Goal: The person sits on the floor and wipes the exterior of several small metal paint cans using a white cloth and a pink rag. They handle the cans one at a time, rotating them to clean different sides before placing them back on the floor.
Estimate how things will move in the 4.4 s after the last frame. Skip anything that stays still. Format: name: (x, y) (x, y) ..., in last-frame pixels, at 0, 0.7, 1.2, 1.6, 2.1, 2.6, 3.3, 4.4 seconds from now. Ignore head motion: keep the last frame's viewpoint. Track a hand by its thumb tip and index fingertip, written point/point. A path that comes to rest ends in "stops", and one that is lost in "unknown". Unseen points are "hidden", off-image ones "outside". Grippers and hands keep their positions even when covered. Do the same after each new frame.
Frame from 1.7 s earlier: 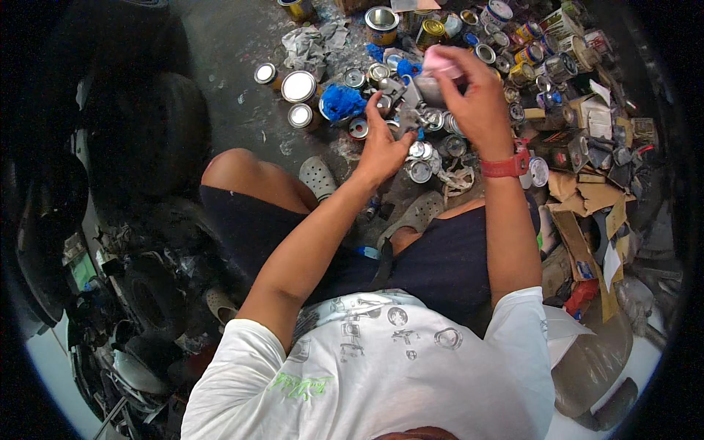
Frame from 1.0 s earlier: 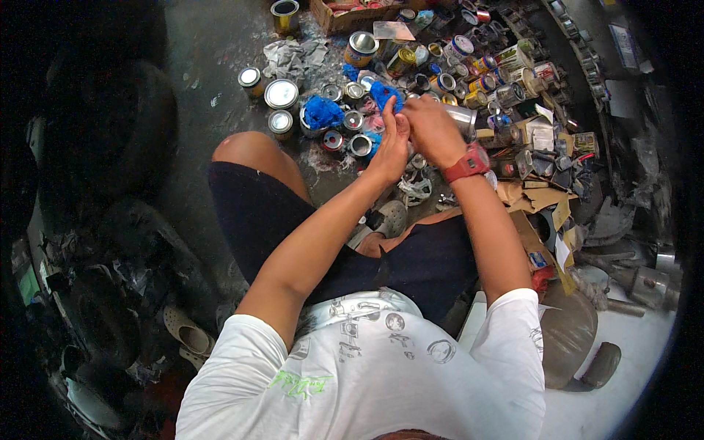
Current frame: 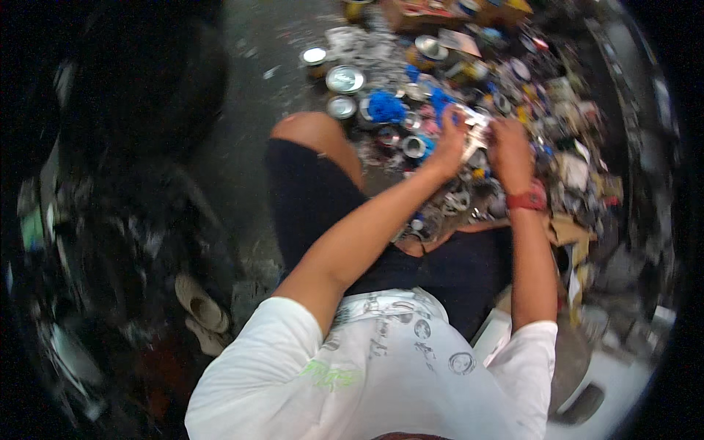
pink rag: hidden (511, 151) (532, 136) (540, 146) (560, 161) (544, 142) (570, 184) (489, 140)
metal paint spray gun: (473, 126) (443, 106) (388, 39) (375, 43) (380, 53) (393, 45) stops
left hand: (470, 127)/(458, 104) (439, 85)/(408, 80) (391, 31)/(370, 22) (375, 42)/(358, 33) (375, 51)/(372, 50) (376, 45)/(365, 45) (468, 159)/(469, 146) (487, 138)/(495, 118)
right hand: (496, 137)/(490, 124) (510, 160)/(511, 148) (527, 141)/(534, 128) (544, 155)/(549, 148) (573, 164)/(569, 162) (559, 141)/(561, 137) (578, 187)/(580, 186) (491, 139)/(485, 128)

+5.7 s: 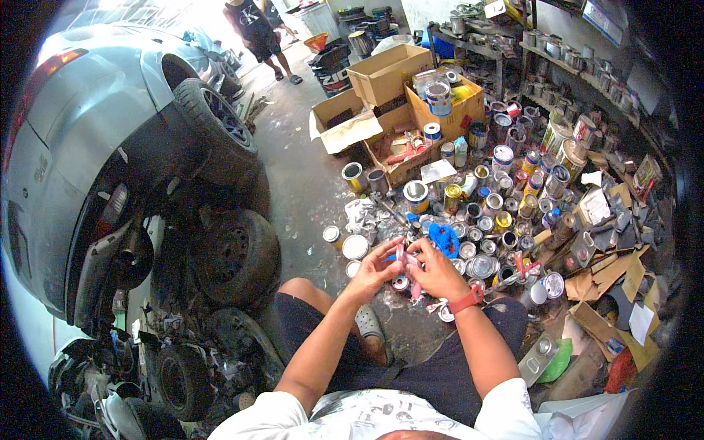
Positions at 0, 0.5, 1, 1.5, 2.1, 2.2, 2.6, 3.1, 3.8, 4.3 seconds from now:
pink rag: (414, 269) (411, 254) (407, 254) (411, 263) (418, 257) (415, 253) (411, 263) (406, 267) (409, 263) (413, 255)
left hand: (399, 263)/(400, 240) (401, 256)/(403, 237) (394, 250)/(397, 235) (393, 255)/(399, 239) (408, 261)/(409, 238) (406, 259)/(409, 239) (401, 254)/(404, 241) (402, 256)/(400, 237) (398, 250)/(398, 236) (395, 243)/(411, 242)
right hand: (408, 264)/(412, 250) (416, 250)/(416, 241) (405, 258)/(407, 251) (413, 256)/(414, 252) (416, 256)/(413, 254) (416, 253)/(409, 250) (412, 260)/(409, 255) (410, 258)/(407, 251) (410, 257)/(409, 252) (416, 248)/(419, 243)

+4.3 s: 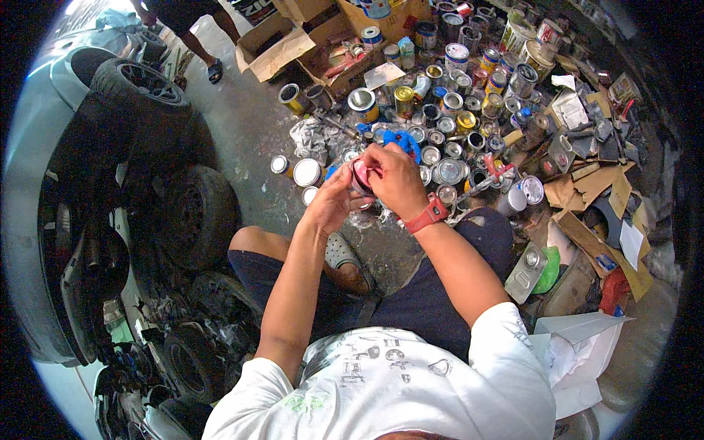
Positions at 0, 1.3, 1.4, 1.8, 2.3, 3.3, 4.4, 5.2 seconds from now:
pink rag: (366, 176) (369, 171) (370, 169) (379, 165) (380, 163) (383, 157) (385, 154) (378, 154)
round grey metal lid: (359, 178) (351, 159) (352, 158) (359, 162) (360, 163) (369, 160) stops
left hand: (343, 166)/(361, 161) (359, 166)/(345, 143) (363, 173)/(347, 145) (371, 179)/(349, 143) (379, 181)/(353, 144) (383, 188)/(349, 138) (385, 186)/(353, 144) (386, 185)/(355, 133)
right hand: (368, 168)/(370, 162) (358, 172)/(359, 165) (360, 170)/(361, 164) (371, 157)/(370, 158) (373, 152)/(371, 154) (371, 149)/(375, 147) (377, 150)/(379, 139) (371, 148)/(372, 138)

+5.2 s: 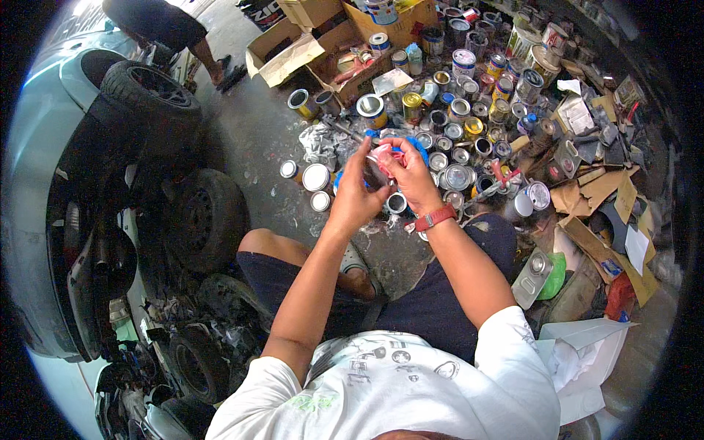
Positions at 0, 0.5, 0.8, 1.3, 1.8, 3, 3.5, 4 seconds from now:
pink rag: (387, 159) (395, 153) (403, 143) (377, 153) (383, 168) (382, 161) (375, 164) (384, 175)
round grey metal lid: (377, 168) (378, 170) (382, 169) (365, 159) (357, 158) (364, 161) (358, 160) (363, 166)
left hand: (395, 191)/(365, 139) (373, 171)/(362, 149) (359, 169)/(365, 170) (353, 163)/(354, 161) (344, 161)/(347, 161) (354, 162)/(357, 161) (357, 160)/(359, 161) (347, 169)/(353, 164)
right hand: (381, 154)/(382, 144) (390, 146)/(388, 141) (402, 134)/(399, 135) (381, 163)/(373, 147) (388, 161)/(383, 151) (380, 165)/(376, 152) (379, 169)/(371, 153) (377, 168)/(375, 164)

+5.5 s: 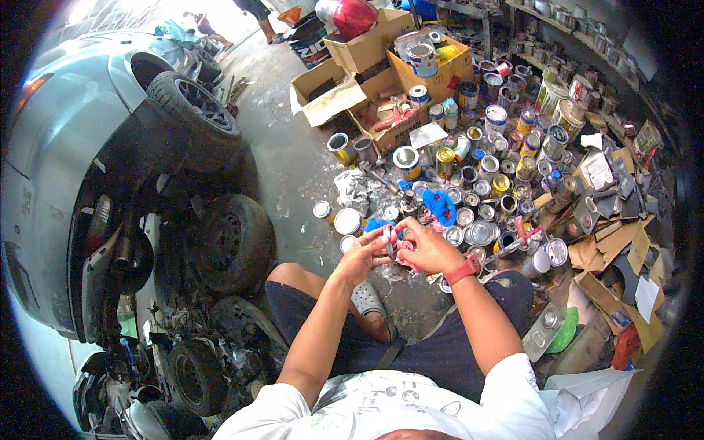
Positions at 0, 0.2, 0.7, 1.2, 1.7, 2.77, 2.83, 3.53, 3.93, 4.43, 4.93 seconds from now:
pink rag: (404, 249) (407, 239) (423, 207) (464, 207) (470, 212) (444, 199) (442, 195) (403, 204) (438, 220) (437, 221) (417, 209)
round grey metal lid: (391, 242) (394, 244) (386, 202) (362, 149) (364, 142) (370, 146) stops
left hand: (383, 236)/(391, 229) (388, 233)/(394, 228) (388, 205)/(380, 194) (366, 154)/(352, 143) (370, 147)/(360, 140) (408, 213)/(438, 210) (393, 203)/(432, 198) (409, 210)/(409, 192) (425, 232)/(440, 212) (438, 231)/(429, 205) (414, 214)/(408, 198)
right hand: (400, 253)/(400, 232) (403, 244)/(404, 221) (424, 215)/(426, 196) (465, 211)/(474, 199) (470, 214)/(480, 206) (449, 211)/(439, 197) (454, 197)/(450, 185) (448, 195)/(410, 206) (438, 226)/(410, 214) (425, 240)/(433, 200) (410, 258)/(411, 223)

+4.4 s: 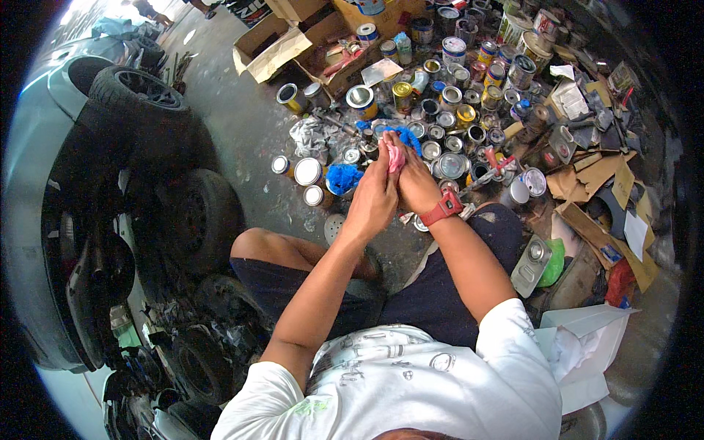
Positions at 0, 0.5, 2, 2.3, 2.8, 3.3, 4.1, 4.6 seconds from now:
pink rag: (395, 157) (371, 148) (398, 134) (373, 145) (374, 167) (376, 156) (361, 168) (364, 170)
left hand: (397, 168)/(383, 141) (369, 154)/(360, 138) (344, 153)/(372, 140) (319, 151)/(378, 144) (302, 149)/(359, 128) (367, 160)/(341, 127) (364, 171)/(332, 137) (362, 166)/(327, 137)
right hand: (385, 179)/(387, 135) (373, 201)/(367, 163) (401, 130)/(392, 120) (382, 142)/(375, 133) (371, 157)/(368, 152) (377, 150)/(370, 141) (362, 171)/(357, 161) (363, 174)/(358, 163)

